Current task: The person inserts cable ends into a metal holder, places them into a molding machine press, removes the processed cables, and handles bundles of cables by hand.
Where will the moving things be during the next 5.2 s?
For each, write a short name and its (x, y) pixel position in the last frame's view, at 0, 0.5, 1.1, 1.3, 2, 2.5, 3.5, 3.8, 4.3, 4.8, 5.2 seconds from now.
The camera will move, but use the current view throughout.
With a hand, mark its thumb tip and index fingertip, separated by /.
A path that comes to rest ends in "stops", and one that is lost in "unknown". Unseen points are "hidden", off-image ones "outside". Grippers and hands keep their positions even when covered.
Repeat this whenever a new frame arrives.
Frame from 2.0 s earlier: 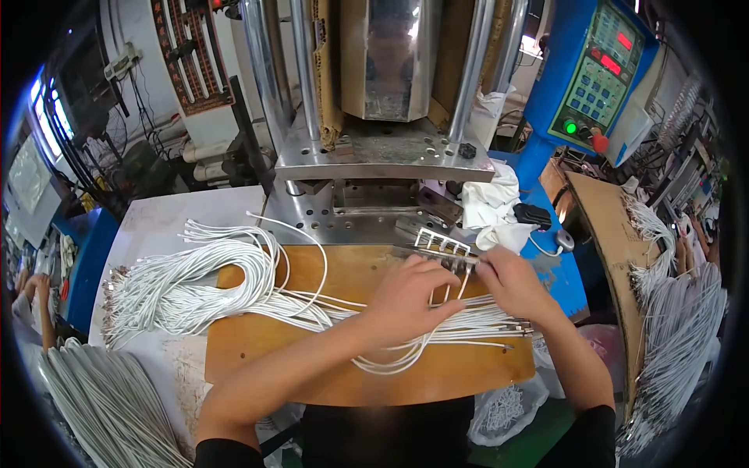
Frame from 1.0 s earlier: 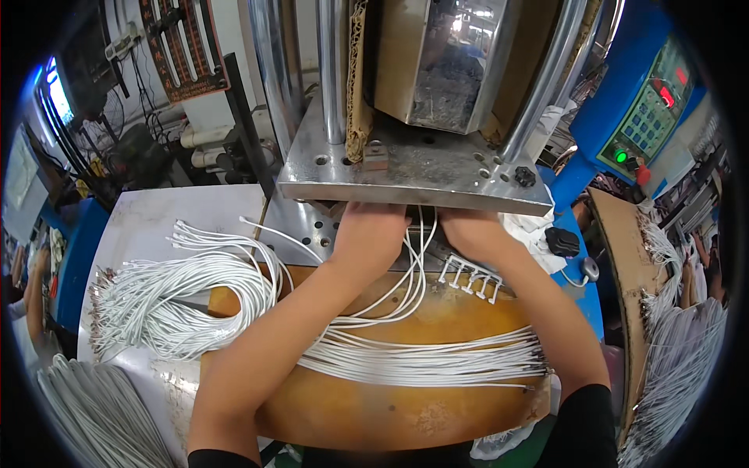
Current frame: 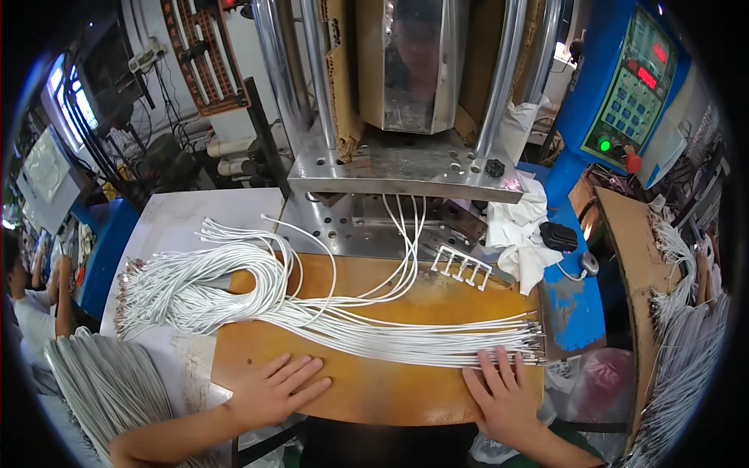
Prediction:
metal cable holder bar: (470, 266) (470, 266) (470, 266) (470, 266) (470, 266) (470, 266) (452, 273) (455, 285) stops
white plastic molding runner: (461, 267) (461, 267) (434, 259) (495, 285) hidden hidden hidden hidden hidden hidden hidden
set of four white cables: hidden hidden hidden hidden (417, 327) (428, 395) (413, 381) (414, 383) (418, 383) (421, 379) (421, 378)
left hand: (302, 404)/(326, 380) (302, 400)/(329, 381) (388, 380)/(396, 349) (403, 356)/(399, 330) (383, 324)/(377, 322) (480, 344)/(472, 362) (461, 326)/(460, 330) (459, 317)/(454, 330) (450, 313)/(445, 324) (439, 293)/(438, 312) (444, 297)/(439, 309)
right hand: (478, 409)/(471, 371) (483, 406)/(473, 371) (441, 270)/(455, 245) (501, 275)/(510, 271) (465, 343)/(471, 331) (491, 320)/(490, 289) (477, 294)/(463, 287) (475, 300)/(460, 288) (469, 314)/(466, 300) (474, 311)/(471, 295) (473, 314)/(472, 299)

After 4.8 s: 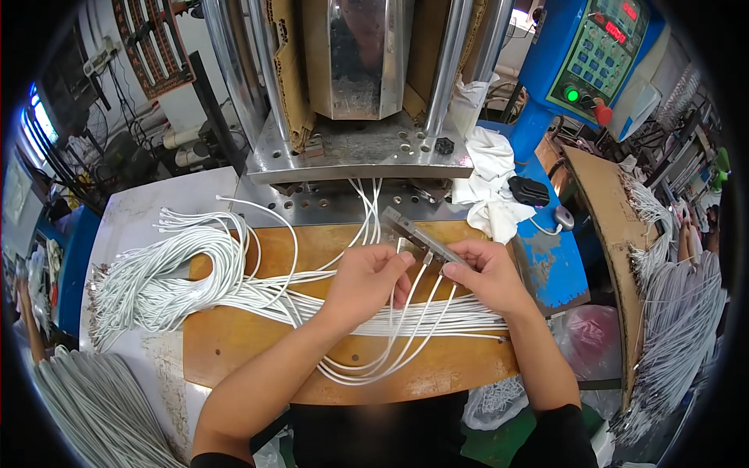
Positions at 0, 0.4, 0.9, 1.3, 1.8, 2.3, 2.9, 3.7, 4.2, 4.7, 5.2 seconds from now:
metal cable holder bar: hidden hidden hidden hidden hidden hidden (407, 205) (420, 214) stops
metal cable holder bar: (428, 243) (427, 246) (426, 255) (429, 256) (438, 262) (438, 262) (438, 262) (423, 216) hidden hidden hidden
set of four white cables: (367, 232) (367, 232) (367, 232) (369, 232) (373, 235) (375, 252) (203, 223) hidden hidden hidden hidden
set of four white cables: (398, 349) (398, 347) (403, 348) (404, 347) (404, 350) (404, 350) (404, 350) (414, 312) (369, 263) (370, 250) (369, 248)
left hand: (406, 254)/(408, 274) (412, 258)/(408, 271) (371, 247)/(358, 234) (372, 245)/(362, 234) (377, 189)/(377, 201) (375, 178)/(382, 200) (177, 207)/(180, 217) (448, 302)/(435, 291) (390, 190)/(379, 196) (365, 180)/(359, 164) (344, 175)/(349, 155)
right hand: (447, 270)/(441, 254) (445, 274)/(442, 258) (446, 268)/(442, 263) (446, 263)/(444, 262) (421, 162)/(421, 153) (421, 156)/(425, 140) (431, 218)/(441, 211) (468, 216)/(469, 211) (440, 140)/(428, 129) (378, 175)/(373, 164) (371, 179)/(369, 162)

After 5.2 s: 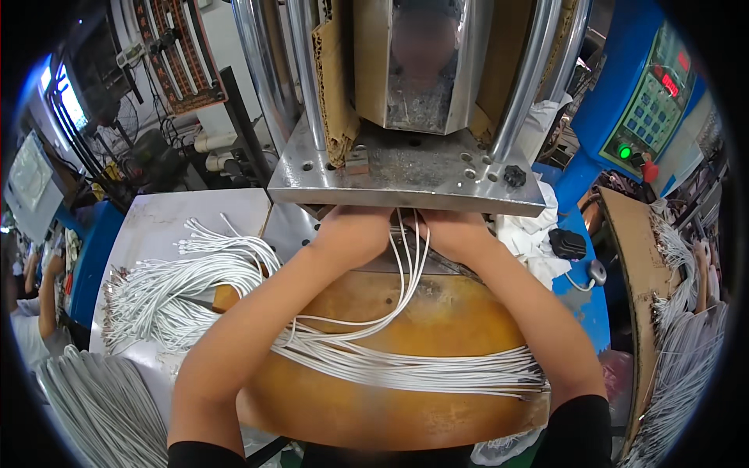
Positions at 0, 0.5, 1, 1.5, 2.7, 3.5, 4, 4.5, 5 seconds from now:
set of four white cables: hidden hidden hidden hidden hidden (425, 330) (434, 309) (420, 391) (394, 366)
left hand: (385, 215)/(392, 194) (382, 210)/(391, 189) (375, 239)/(372, 212) (292, 422)/(308, 399) (411, 363)/(394, 355) (390, 342)/(384, 338) (345, 302)/(338, 301) (415, 391)/(410, 394) (435, 286)/(438, 296)
right hand: (413, 220)/(412, 201) (416, 212)/(415, 198) (448, 225)/(440, 200) (490, 425)/(496, 387) (491, 366)/(491, 339) (481, 335)/(483, 332) (484, 335)/(485, 325) (451, 356)/(452, 349) (472, 275)/(478, 253)

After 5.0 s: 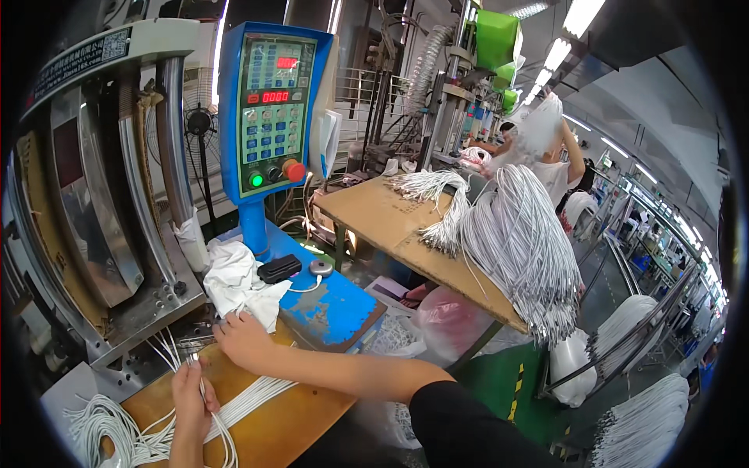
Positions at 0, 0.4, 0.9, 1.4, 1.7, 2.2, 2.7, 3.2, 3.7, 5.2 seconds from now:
metal cable holder bar: (208, 342) (210, 360) (202, 349) (190, 365) (197, 364) (197, 365) (197, 363) (225, 350) (213, 363) (221, 364)
set of four white cables: (222, 433) (232, 448) (237, 441) (233, 456) (234, 446) (235, 440) (235, 442) (238, 434) (243, 440) (246, 439)
left hand: (197, 365)/(206, 370) (217, 377)/(216, 371) (232, 382)/(233, 381) (227, 389)/(227, 386) (221, 384)/(221, 385) (211, 376)/(216, 384) (211, 375)/(215, 385) (209, 370)/(218, 372) (222, 377)/(225, 383) (214, 376)/(220, 385)
right hand: (223, 342)/(214, 325) (225, 365)/(225, 362) (227, 355)/(235, 365) (215, 368)/(213, 368) (215, 366)/(216, 367) (216, 368)/(216, 373) (216, 369)/(216, 374) (227, 361)/(231, 364) (232, 370)/(232, 364) (241, 372)/(239, 362)

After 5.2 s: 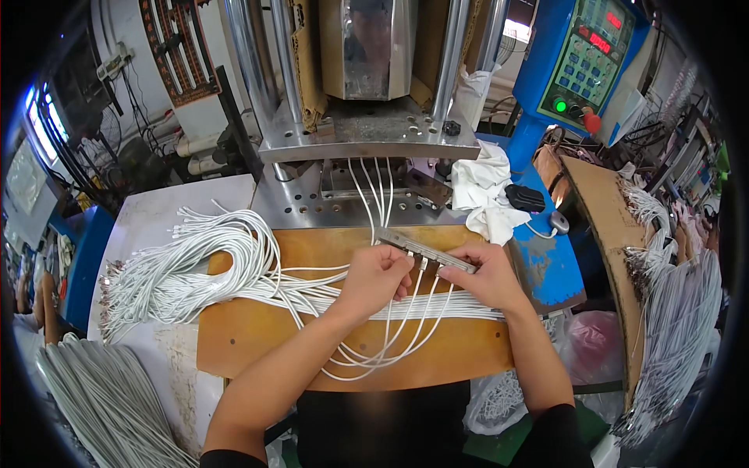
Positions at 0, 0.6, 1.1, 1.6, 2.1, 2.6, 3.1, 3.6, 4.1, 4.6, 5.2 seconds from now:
metal cable holder bar: (426, 252) (443, 267) (443, 267) (443, 267) (433, 254) hidden hidden hidden hidden hidden hidden
set of four white cables: (379, 222) (374, 240) (380, 253) (235, 222) hidden hidden hidden hidden hidden hidden hidden
set of four white cables: (404, 339) (400, 341) (400, 341) (400, 341) (397, 335) (374, 263) (375, 249) (372, 246) stops
left hand: (412, 259)/(411, 271) (383, 200)/(386, 199) (381, 185)/(393, 194) (227, 206)/(237, 231) (428, 308)/(427, 275) (400, 208)/(392, 209) (368, 190)/(364, 174) (374, 201)/(366, 191) (285, 380)/(297, 345) (284, 378)/(297, 343) (403, 312)/(400, 295)
right hand: (445, 272)/(445, 261) (417, 187)/(420, 179) (425, 163)/(426, 150) (437, 221)/(448, 222) (466, 270)/(469, 263) (430, 163)/(429, 155) (400, 184)/(396, 174) (394, 190)/(385, 177) (461, 376)/(443, 345) (467, 370)/(444, 338) (437, 226)/(440, 213)

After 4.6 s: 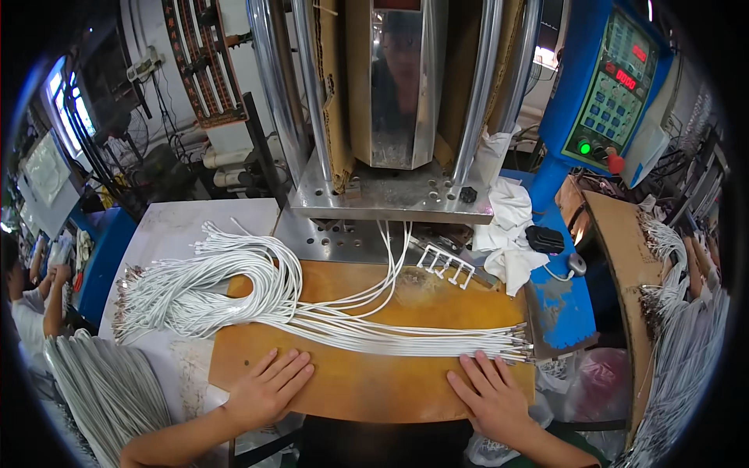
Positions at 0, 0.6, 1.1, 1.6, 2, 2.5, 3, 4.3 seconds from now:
metal cable holder bar: (454, 262) (454, 262) (454, 262) (454, 262) (454, 262) (454, 262) (454, 278) (437, 278)
set of four white cables: hidden hidden (446, 331) (410, 405) (402, 405) (402, 383) (401, 376) (411, 379)
left hand: (293, 399)/(309, 368) (416, 348)/(414, 332) (412, 335)/(408, 332) (463, 382)/(462, 386) (462, 380)/(462, 388) (462, 317)/(461, 336) (442, 307)/(444, 312) (435, 304)/(432, 319)
right hand: (472, 406)/(453, 376) (456, 267)/(460, 255) (499, 344)/(504, 327) (461, 358)/(455, 341) (530, 352)/(512, 328) (492, 309)/(462, 274) (464, 292)/(456, 282) (457, 305)/(453, 297)

